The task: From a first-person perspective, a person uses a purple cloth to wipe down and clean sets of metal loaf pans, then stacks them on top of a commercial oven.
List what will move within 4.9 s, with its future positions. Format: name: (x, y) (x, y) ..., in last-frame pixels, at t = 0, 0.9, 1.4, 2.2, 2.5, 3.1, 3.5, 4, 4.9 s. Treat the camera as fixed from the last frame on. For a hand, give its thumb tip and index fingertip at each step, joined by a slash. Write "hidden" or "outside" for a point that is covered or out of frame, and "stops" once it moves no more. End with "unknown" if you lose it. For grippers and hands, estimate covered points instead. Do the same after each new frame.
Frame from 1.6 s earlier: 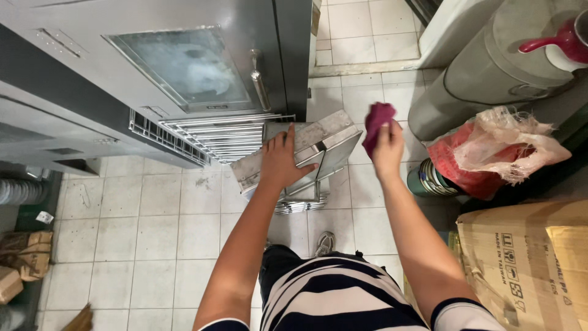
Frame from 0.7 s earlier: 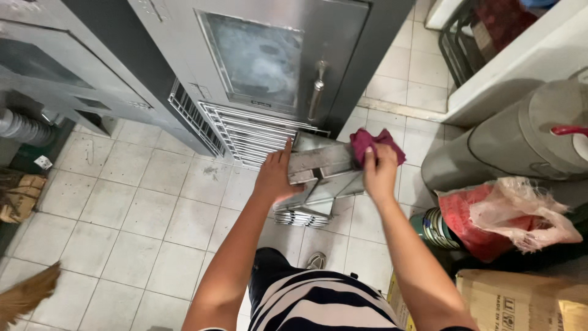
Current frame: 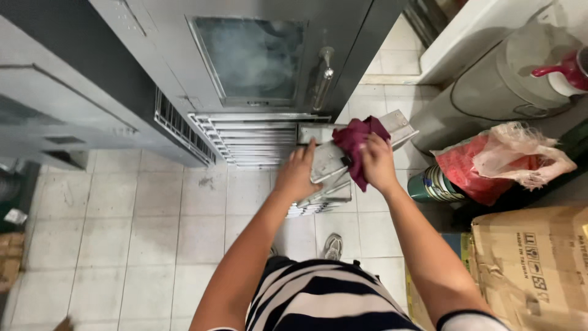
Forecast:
purple cloth: (358, 143) (471, 145) (455, 149) (442, 173) (440, 187) (373, 176) (367, 184) (346, 115) (346, 134)
metal loaf pan set: (347, 154) (361, 147) (364, 148) (351, 158) (349, 160) (356, 157) (353, 156) (341, 156) (340, 158)
left hand: (322, 192)/(313, 143) (375, 167)/(367, 127) (373, 164)/(363, 124) (331, 164)/(370, 156) (336, 169)/(364, 168) (362, 167)/(360, 146) (357, 162)/(348, 142) (340, 162)/(331, 142) (338, 163)/(330, 145)
right hand: (364, 149)/(365, 148) (514, 148)/(500, 143) (476, 148)/(466, 141) (460, 175)/(457, 171) (451, 185)/(441, 183) (382, 168)/(360, 172) (371, 180)/(353, 184) (354, 122)/(344, 127) (354, 132)/(345, 141)

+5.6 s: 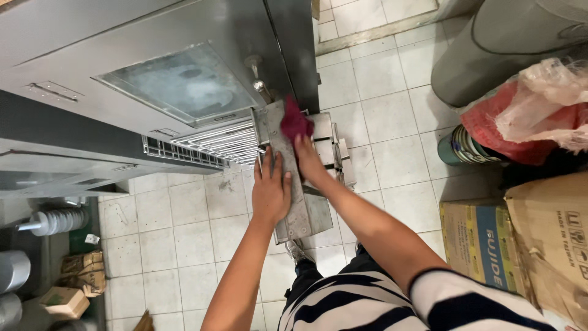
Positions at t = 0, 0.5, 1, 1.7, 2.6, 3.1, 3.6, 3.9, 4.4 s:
purple cloth: (295, 124) (312, 150) (325, 191) (321, 168) (330, 198) (320, 163) (314, 136) (312, 131) (279, 111)
metal loaf pan set: (291, 175) (290, 174) (288, 174) (297, 169) (294, 169) (294, 170) (300, 168) (301, 169) (303, 179)
left hand: (289, 178)/(281, 157) (289, 177)/(280, 157) (290, 179)/(280, 159) (303, 176)/(292, 156) (299, 174)/(289, 155) (300, 175)/(290, 157) (303, 175)/(292, 156) (313, 179)/(293, 156) (331, 190)/(290, 162)
right hand: (296, 136)/(302, 139) (311, 153)/(311, 153) (315, 197)/(317, 198) (316, 172)/(315, 172) (325, 206)/(320, 205) (309, 162)/(312, 167) (312, 137)/(317, 145) (313, 124)/(316, 131) (279, 126)/(281, 104)

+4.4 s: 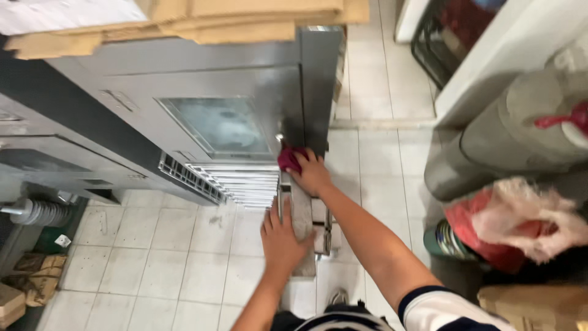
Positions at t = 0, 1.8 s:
metal loaf pan set: (297, 221) (410, 239)
left hand: (319, 237)/(289, 203) (357, 277)/(400, 281)

